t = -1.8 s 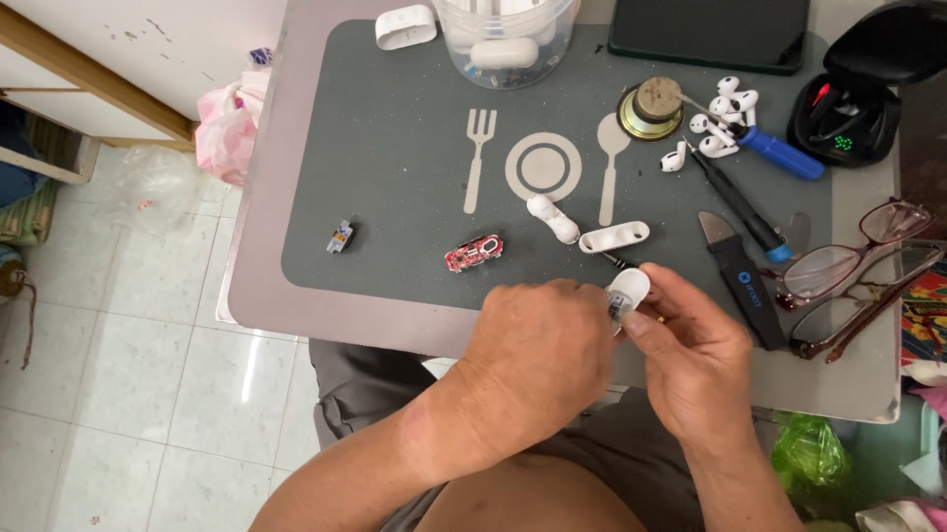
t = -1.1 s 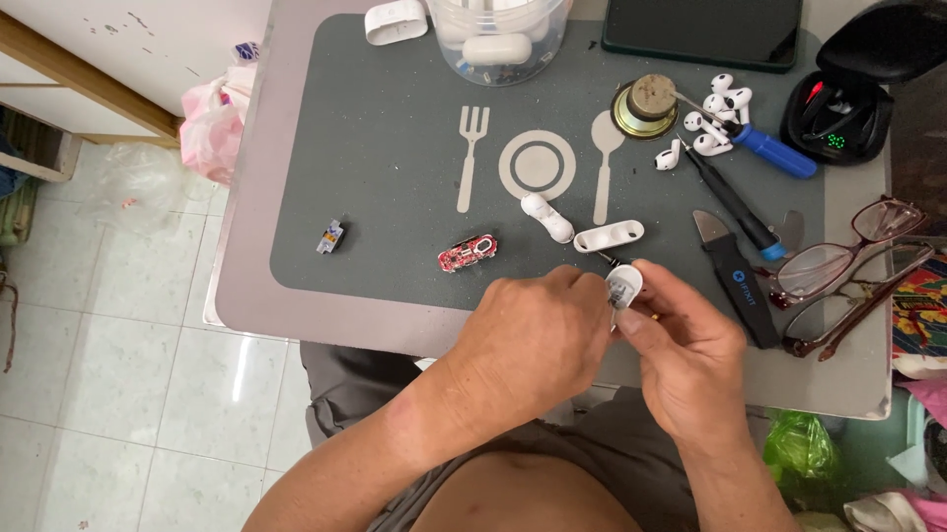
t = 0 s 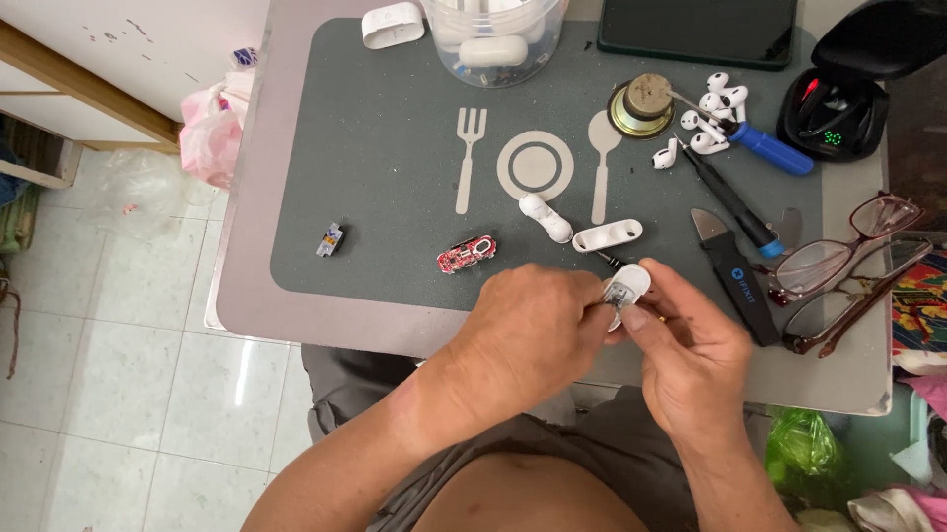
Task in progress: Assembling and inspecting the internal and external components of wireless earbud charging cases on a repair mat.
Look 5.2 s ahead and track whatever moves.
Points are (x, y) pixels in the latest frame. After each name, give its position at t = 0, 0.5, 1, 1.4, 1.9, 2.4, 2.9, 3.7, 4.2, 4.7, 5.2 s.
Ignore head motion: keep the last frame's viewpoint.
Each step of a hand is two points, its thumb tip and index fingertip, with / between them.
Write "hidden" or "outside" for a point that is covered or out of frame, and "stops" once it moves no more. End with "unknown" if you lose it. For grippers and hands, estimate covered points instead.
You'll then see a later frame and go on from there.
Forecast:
white case lid with metal hinge: (626, 290) (614, 290) (614, 294) (626, 293) (613, 299) (617, 304) (627, 305) (622, 305) (653, 324) (654, 326) (643, 331)
left hand: (596, 306)/(574, 330) (590, 293)/(572, 320) (591, 302)/(569, 329) (601, 309)/(597, 318) (590, 306)/(568, 332) (594, 317)/(585, 345) (624, 334)/(609, 286) (604, 324)/(610, 312) (603, 327)/(614, 340) (617, 331)/(620, 331) (601, 345)/(610, 341)
right hand: (632, 315)/(649, 265) (617, 315)/(642, 266) (614, 318)/(638, 271) (630, 313)/(647, 274) (622, 315)/(640, 274) (622, 302)/(627, 269) (641, 309)/(654, 260) (623, 314)/(641, 271) (651, 327)/(653, 308) (648, 334)/(657, 315) (643, 331)/(651, 320)

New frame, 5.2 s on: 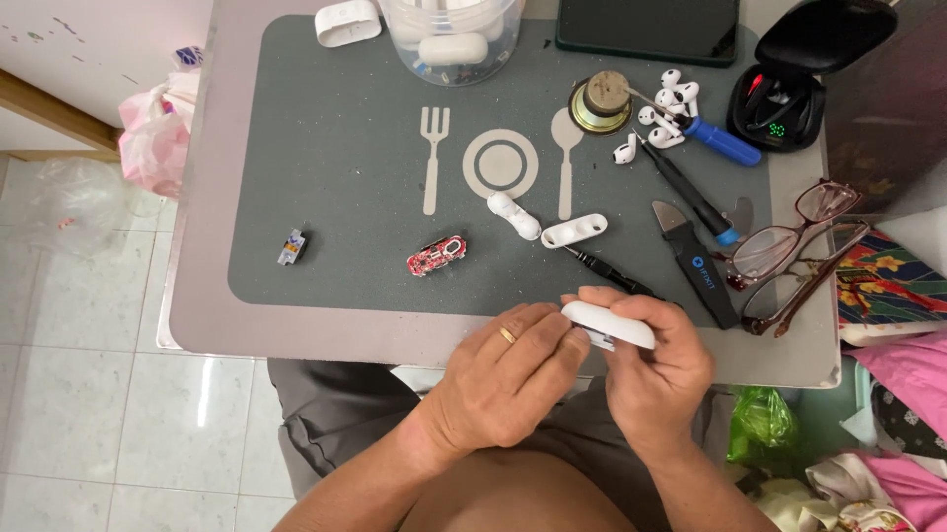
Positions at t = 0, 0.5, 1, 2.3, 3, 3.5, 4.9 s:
white case lid with metal hinge: (608, 324) (617, 312) (601, 302) (564, 286) (565, 298) (573, 305) (574, 316)
left hand: (568, 340)/(577, 336) (586, 318)/(587, 315) (571, 311)/(571, 302) (555, 287)/(557, 296) (548, 312)/(551, 315) (560, 313)/(565, 299) (554, 320)/(569, 316)
right hand: (608, 324)/(615, 312) (607, 321)/(620, 290) (613, 321)/(606, 276) (574, 304)/(554, 277) (564, 328)/(560, 280) (567, 335)/(565, 288) (581, 327)/(572, 285)

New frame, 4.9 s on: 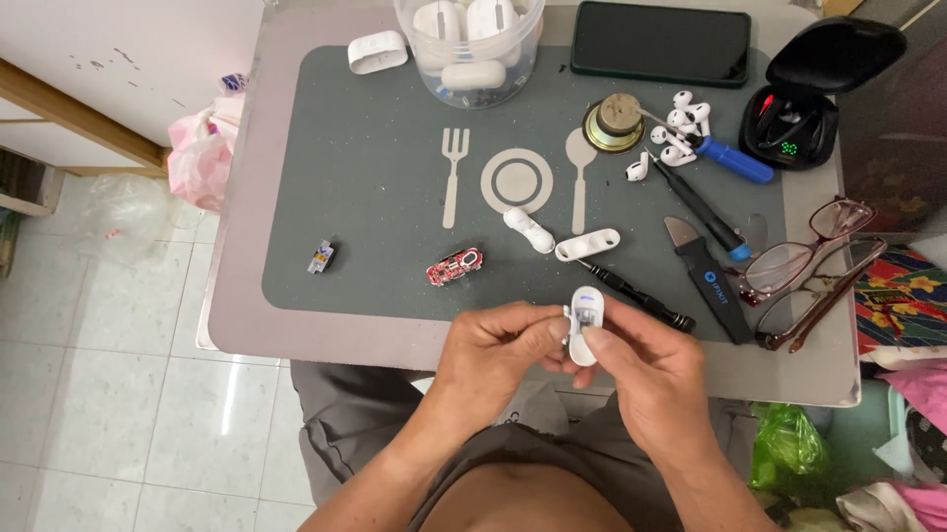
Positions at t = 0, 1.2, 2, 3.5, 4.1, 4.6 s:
white case lid with metal hinge: (584, 324) (663, 317) (644, 286) (663, 275) (659, 280) (658, 271)
white peanut-shaped lid liner: (528, 229) (528, 229) (528, 229) (607, 242) (659, 266) (640, 260)
white oval case insert with holes: (587, 244) (606, 241) (588, 275) hidden (577, 247) (577, 247)
left hand: (565, 326)/(580, 322) (591, 261)/(599, 239) (573, 295)/(580, 286) (607, 260)/(613, 214) (651, 292)/(672, 287) (654, 281)/(639, 236)
right hand: (591, 335)/(584, 294) (678, 337)/(668, 293) (653, 299)/(636, 261) (664, 299)/(668, 250) (659, 301)/(659, 250) (640, 307)/(651, 258)

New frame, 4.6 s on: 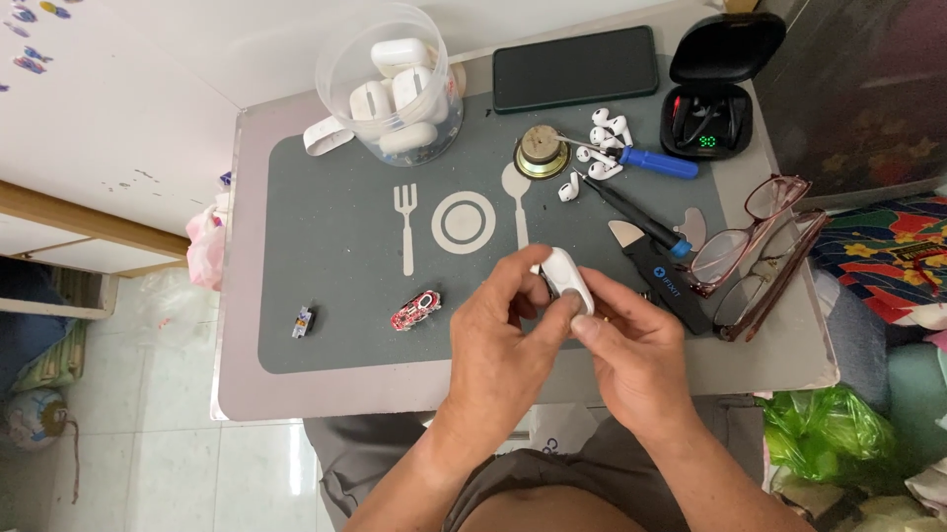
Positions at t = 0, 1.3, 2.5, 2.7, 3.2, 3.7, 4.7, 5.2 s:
white case lid with metal hinge: (568, 287) (548, 330) (407, 235) (396, 234) stops
white peanut-shaped lid liner: (565, 276) (543, 325) hidden hidden hidden hidden hidden hidden
red circuit board assembly in white frame: (416, 309) (416, 309) (416, 309) (416, 309) (416, 309) (435, 312) (524, 282) (522, 275)
white charging case body shell: (327, 134) (327, 134) (327, 134) (327, 134) (327, 134) (327, 134) (331, 146) (423, 260)
left hand: (570, 296)/(547, 258) (526, 321)/(540, 316) (391, 226)/(390, 238) (531, 276)/(523, 273) (329, 233)/(328, 238) (423, 337)/(417, 311) (330, 137)/(329, 126) (419, 285)/(401, 231)
right hand: (577, 320)/(583, 271) (563, 313)/(553, 304) (539, 314)/(524, 297) (547, 308)/(540, 297) (533, 307)/(522, 302) unknown

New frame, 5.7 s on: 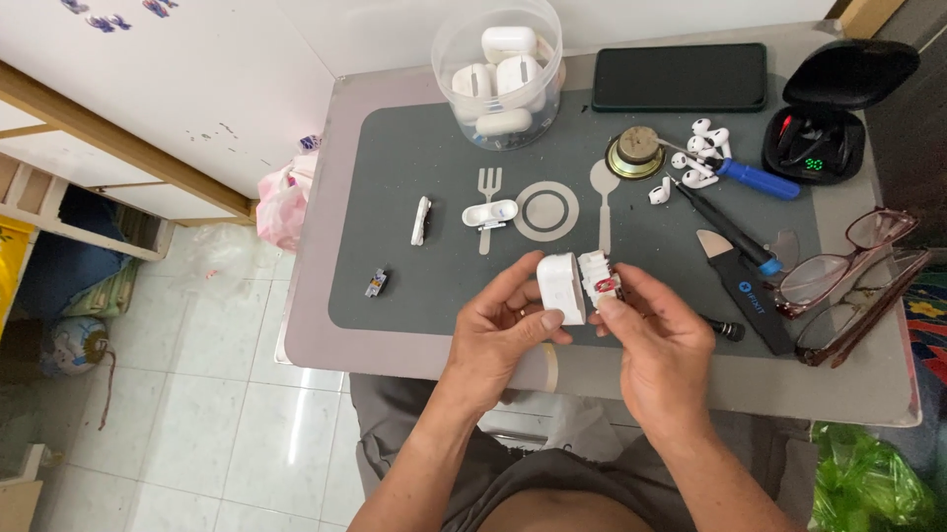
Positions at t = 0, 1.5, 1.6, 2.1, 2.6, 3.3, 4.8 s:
red circuit board assembly in white frame: (599, 279) (598, 331) (596, 325) (590, 328) (583, 324) (589, 326) hidden
white charging case body shell: (561, 288) (561, 294) (566, 296) (567, 287) (573, 295) (577, 306) (564, 319)
left hand: (560, 320)/(541, 252) (546, 301)/(551, 265) (549, 302)/(557, 275) (546, 287)/(559, 270) (551, 294)/(569, 278) (595, 340)/(570, 275) (563, 332)/(567, 305)
right hand: (604, 306)/(623, 269) (611, 333)/(621, 279) (607, 328)/(620, 289) (602, 332)/(619, 261) (595, 322)/(611, 266) (601, 313)/(612, 276) (596, 339)/(593, 300)

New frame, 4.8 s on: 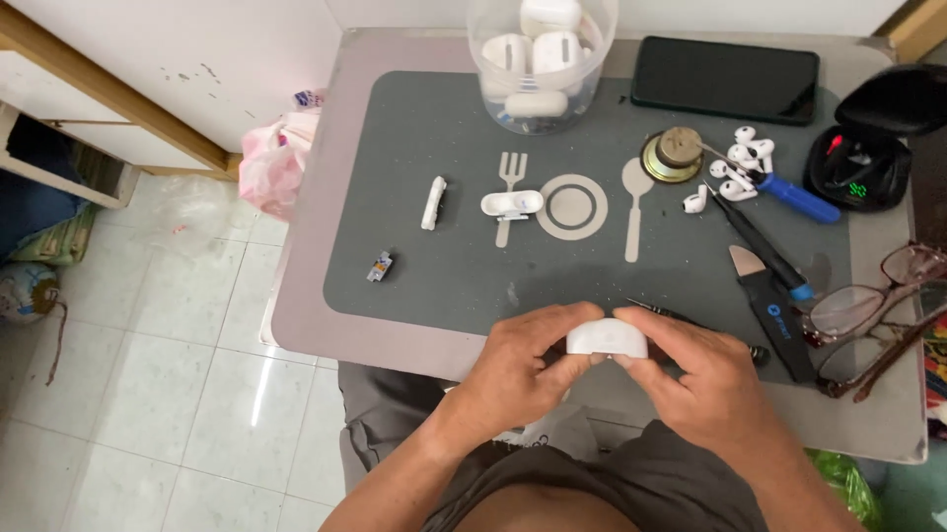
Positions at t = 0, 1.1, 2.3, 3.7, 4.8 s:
white case lid with metal hinge: (511, 202) (511, 202) (520, 203) (457, 311) (520, 309)
white oval case insert with holes: (434, 202) (462, 230) (493, 294) (505, 303) (570, 295)
white charging case body shell: (607, 338) (619, 337) (589, 309) hidden (597, 345)
left hand: (602, 352)/(607, 322) (455, 229)/(447, 234) (496, 229)/(509, 192) (445, 319)/(437, 268) (526, 323)/(526, 296)
right hand: (623, 356)/(625, 314) (615, 352)/(629, 322) (605, 324)/(608, 300) (525, 307)/(506, 282) (604, 314)/(587, 279)

